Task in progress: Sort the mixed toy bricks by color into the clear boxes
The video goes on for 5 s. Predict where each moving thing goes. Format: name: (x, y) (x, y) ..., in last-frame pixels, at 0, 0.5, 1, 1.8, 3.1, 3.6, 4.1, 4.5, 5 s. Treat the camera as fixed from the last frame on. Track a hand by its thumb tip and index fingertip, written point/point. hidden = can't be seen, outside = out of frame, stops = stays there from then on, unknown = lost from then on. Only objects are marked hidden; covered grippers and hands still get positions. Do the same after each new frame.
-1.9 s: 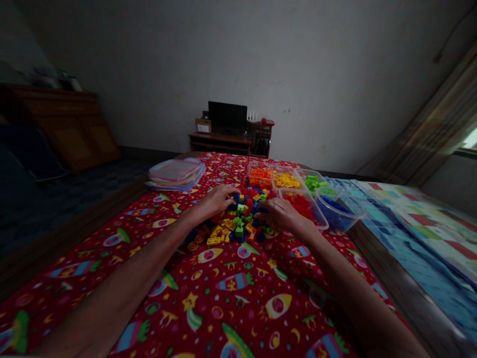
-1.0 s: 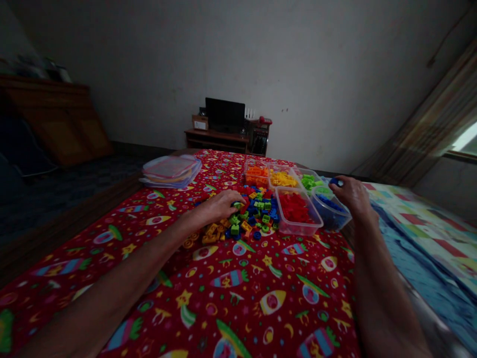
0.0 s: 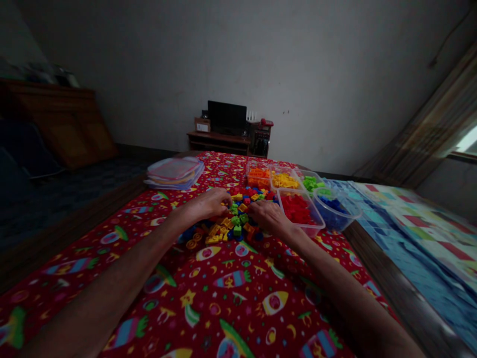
left hand: (224, 207)/(230, 208) (226, 214)/(227, 214) (223, 205)/(226, 206) (209, 196)/(209, 194) unknown
right hand: (252, 213)/(250, 212) (289, 196)/(281, 192) (285, 196)/(283, 202) (292, 191)/(290, 194) (273, 203)/(273, 209) (267, 207)/(267, 211) (245, 218)/(238, 205) (275, 195)/(276, 195) (278, 194)/(277, 199)

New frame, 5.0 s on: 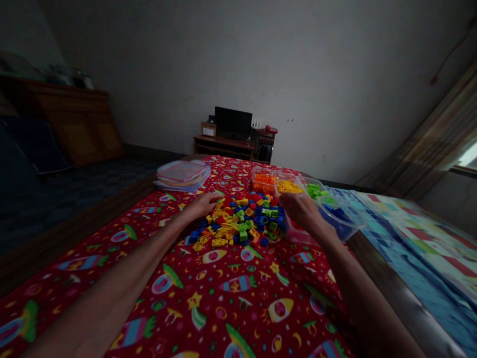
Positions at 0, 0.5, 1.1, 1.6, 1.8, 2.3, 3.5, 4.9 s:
left hand: (216, 206)/(224, 199) (227, 202)/(231, 199) (234, 198)/(236, 195) (238, 200)/(239, 199) (242, 201)/(242, 199) (250, 200)/(246, 194) (234, 204)/(234, 196) (242, 204)/(246, 197)
right hand: (285, 201)/(283, 206) (251, 211)/(249, 209) (258, 212)/(256, 212) (265, 207)/(261, 211) (255, 211)/(254, 211) (247, 209)/(242, 201) (275, 193)/(271, 196) (265, 201)/(257, 200)

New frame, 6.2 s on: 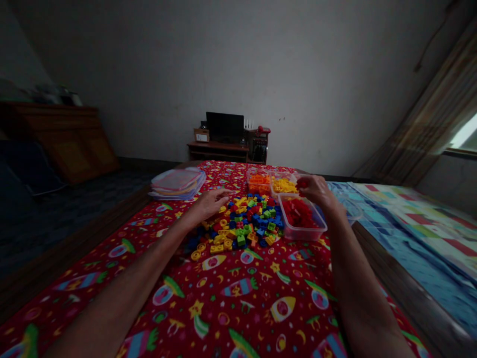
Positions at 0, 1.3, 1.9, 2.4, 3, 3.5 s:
left hand: (232, 198)/(234, 194) (215, 196)/(218, 195) (227, 215)/(234, 206) (228, 212)/(230, 213) (223, 212)/(227, 210) (237, 199)/(234, 196)
right hand: (300, 188)/(294, 184) (224, 223)/(220, 219) (257, 206)/(254, 209) (253, 213)/(247, 212) (257, 214)/(248, 213) (242, 203)/(238, 201)

